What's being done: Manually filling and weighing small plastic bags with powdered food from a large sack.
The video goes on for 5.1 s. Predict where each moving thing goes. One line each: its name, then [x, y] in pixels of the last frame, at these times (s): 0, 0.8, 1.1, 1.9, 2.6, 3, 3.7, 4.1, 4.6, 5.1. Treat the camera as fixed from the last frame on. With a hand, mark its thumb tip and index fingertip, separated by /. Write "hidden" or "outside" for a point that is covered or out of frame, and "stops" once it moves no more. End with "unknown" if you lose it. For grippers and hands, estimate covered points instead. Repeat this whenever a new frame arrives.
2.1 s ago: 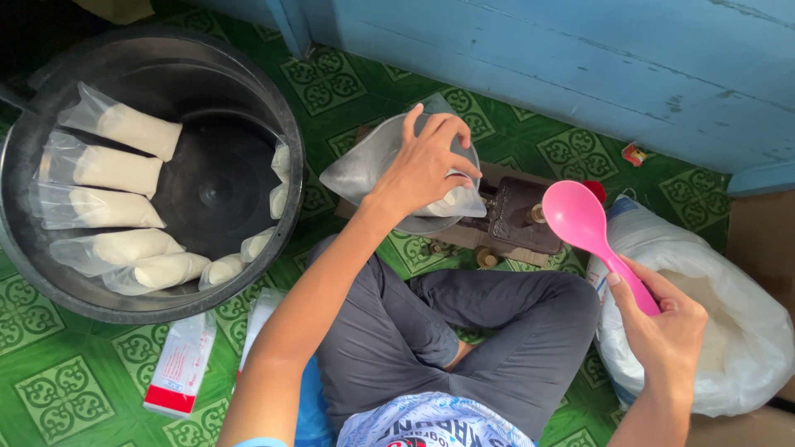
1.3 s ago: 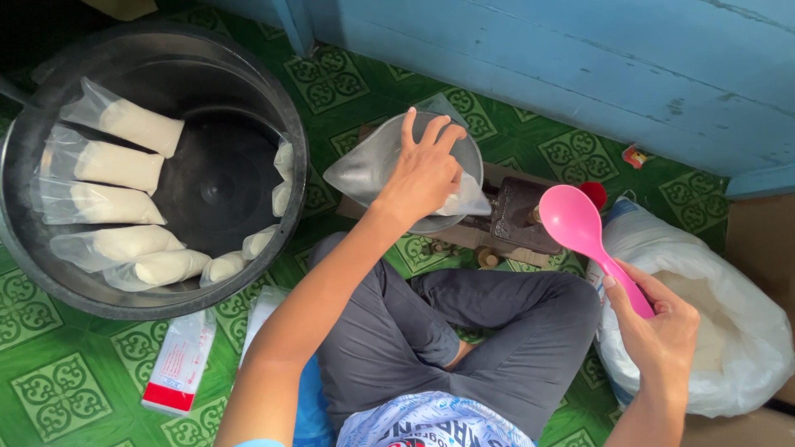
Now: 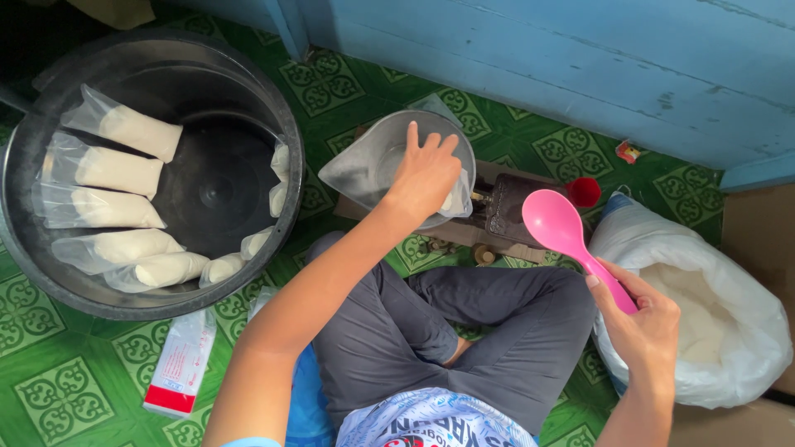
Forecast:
pink plastic spoon: [573, 245] [582, 253] [614, 269] [718, 381] [685, 332] [712, 362] [720, 366] [741, 358] [689, 296] [531, 249]
small clear plastic bag of powder: [452, 195] [450, 196] [432, 199] stops
left hand: [431, 180]/[440, 171] [458, 190]/[466, 172] [519, 302]/[522, 293] [458, 358]/[456, 354] [464, 353]/[458, 347] [466, 353]/[459, 347] [462, 351]/[458, 345] [460, 352]/[457, 345] [469, 353]/[465, 355] [430, 271]/[434, 264]
right hand: [595, 283]/[604, 264] [603, 294]/[610, 277] [633, 310]/[640, 296] [715, 419]/[719, 397] [674, 359]/[679, 346] [713, 396]/[715, 385] [715, 399]/[721, 395] [747, 399]/[756, 395] [718, 348]/[735, 330] [570, 293]/[578, 267]

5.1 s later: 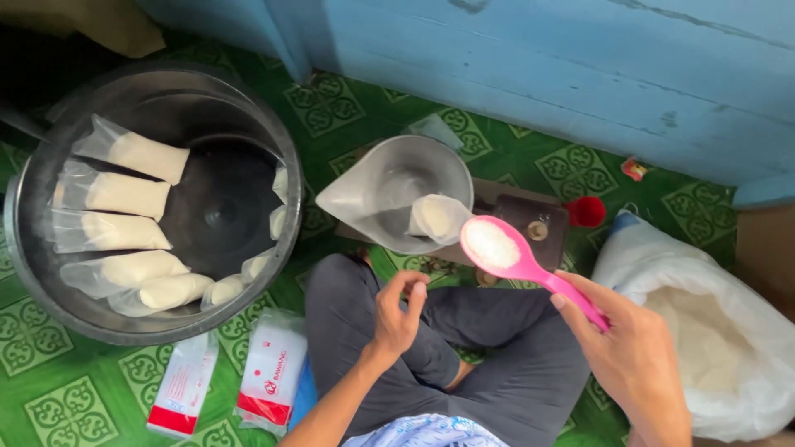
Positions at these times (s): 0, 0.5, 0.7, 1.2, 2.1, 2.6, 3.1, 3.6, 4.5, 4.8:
pink plastic spoon: [522, 264] [469, 232] [467, 226] [448, 214] [448, 220] [470, 229] [666, 288] [764, 387] [703, 356] [717, 377]
left hand: [423, 288]/[428, 281] [395, 237]/[402, 198] [395, 230]/[408, 193] [398, 230]/[419, 185] [418, 202]/[425, 196] [400, 214]/[412, 183] [443, 302]/[450, 287] [483, 387]/[465, 352] [484, 390]/[464, 365] [485, 390]/[465, 365]
right hand: [562, 309]/[570, 281] [501, 258]/[505, 243] [497, 251]/[505, 237] [470, 239]/[477, 218] [487, 246]/[491, 247] [507, 262]/[497, 234] [685, 344]/[709, 315] [762, 430]/[774, 416] [693, 387]/[699, 367] [713, 415]/[722, 402]

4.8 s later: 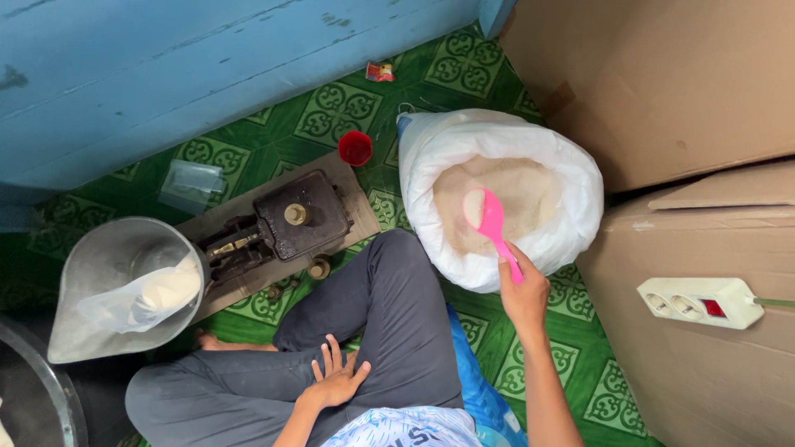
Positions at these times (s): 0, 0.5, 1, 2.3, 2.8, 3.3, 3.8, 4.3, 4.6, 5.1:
pink plastic spoon: [492, 227] [489, 229] [491, 228] [118, 322] [96, 318] [98, 316] [97, 314] [94, 319] [74, 325] [81, 318]
left hand: [366, 365]/[352, 350] [365, 365]/[352, 350] [362, 363]/[349, 348] [126, 380]/[67, 373] [147, 328]/[47, 316] [130, 327]/[50, 311] [127, 325]/[50, 309] [124, 326]/[51, 309] [111, 332]/[36, 312] [104, 335]/[32, 315]
right hand: [503, 264]/[509, 244] [504, 262]/[503, 249] [503, 265]/[511, 251] [155, 340]/[147, 306] [135, 328]/[115, 301] [134, 325]/[115, 308] [135, 319]/[115, 309] [132, 322]/[114, 314] [112, 330]/[93, 318] [129, 323]/[111, 316]

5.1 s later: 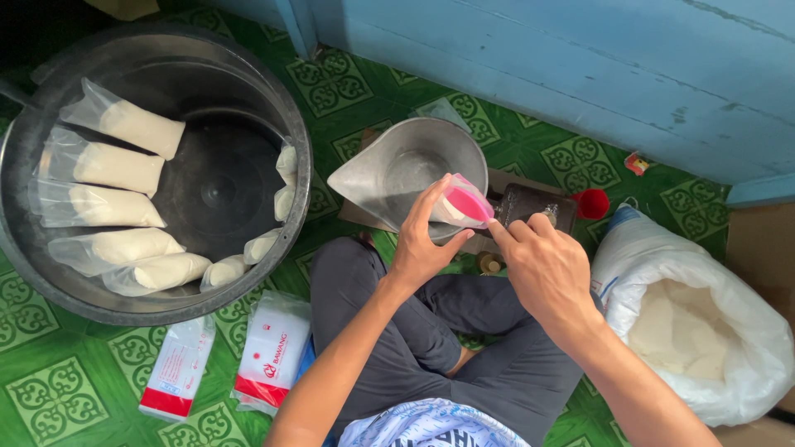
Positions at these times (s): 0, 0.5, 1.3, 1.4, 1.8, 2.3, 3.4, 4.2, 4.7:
pink plastic spoon: [472, 206] [555, 234] [737, 388] [713, 391] [689, 350] [712, 371] [747, 353] [554, 279] [526, 255]
left hand: [476, 231]/[450, 178] [426, 243]/[417, 208] [458, 371]/[456, 371] [469, 369]/[465, 379] [480, 368]/[476, 380] [483, 368]/[477, 380] [466, 366]/[463, 376] [456, 299]/[463, 295] [453, 218]/[464, 181]
right hand: [510, 241]/[497, 224] [590, 275]/[588, 255] [735, 426]/[739, 414] [712, 426]/[717, 415] [672, 374]/[672, 356] [706, 407]/[715, 391] [765, 405]/[783, 388] [593, 322]/[593, 296] [563, 287]/[560, 268]

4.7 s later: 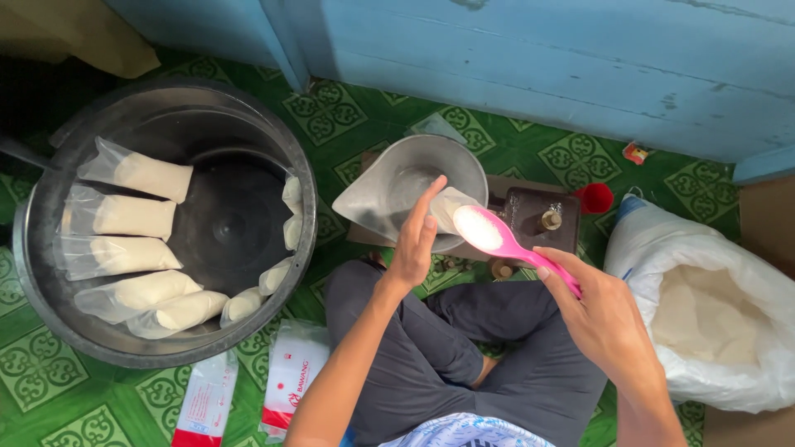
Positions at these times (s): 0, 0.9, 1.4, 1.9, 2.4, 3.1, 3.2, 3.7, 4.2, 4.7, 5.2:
pink plastic spoon: [507, 246] [483, 215] [469, 212] [474, 204] [525, 228] outside [786, 362] [740, 333] [730, 355] [715, 326] [734, 348]
left hand: [432, 218]/[442, 181] [424, 218]/[444, 182] [424, 217]/[445, 179] [426, 219]/[448, 181] [421, 260]/[415, 217] [503, 380]/[512, 370] [503, 381]/[512, 372] [483, 377]/[488, 366] [473, 372]/[468, 357] [463, 368]/[473, 352] [462, 366]/[470, 349]
right hand: [545, 273]/[542, 256] [522, 231]/[521, 225] [494, 227]/[505, 220] [512, 239]/[494, 215] [562, 264]/[549, 238] outside outside [737, 367]/[742, 353] [733, 388]/[732, 373] [707, 357]/[710, 341] [739, 390]/[729, 378]

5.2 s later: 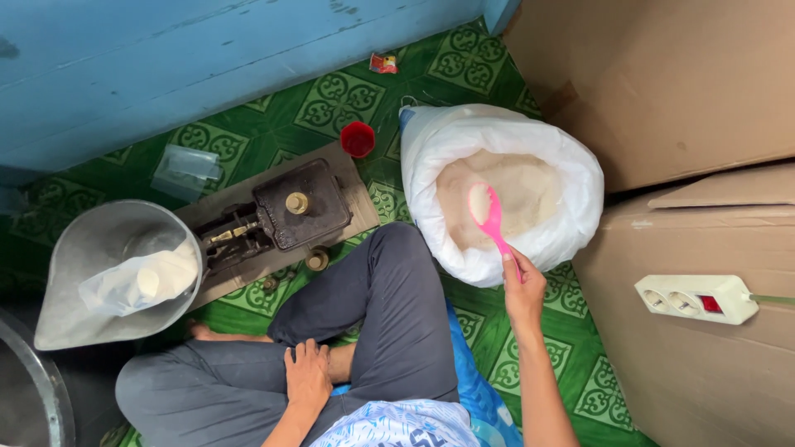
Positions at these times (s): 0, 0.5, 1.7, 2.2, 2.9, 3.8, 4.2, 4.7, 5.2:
pink plastic spoon: [491, 221] [496, 221] [155, 325] [93, 325] [87, 304] [53, 310] [123, 317] [451, 229] [499, 238]
left hand: [322, 371]/[322, 350] [319, 373]/[308, 353] [292, 388]/[290, 363] [92, 390]/[78, 374] [17, 363]/[26, 321] outside/[35, 300] [132, 397]/[111, 368] [336, 377]/[340, 360] [338, 378]/[339, 369]
right hand: [506, 258]/[503, 248] [506, 258]/[516, 243] [200, 353]/[187, 319] [116, 344]/[132, 309] [117, 315]/[124, 285] [113, 337]/[98, 310] [177, 350]/[153, 316] [472, 272]/[484, 245] [510, 270]/[513, 248]

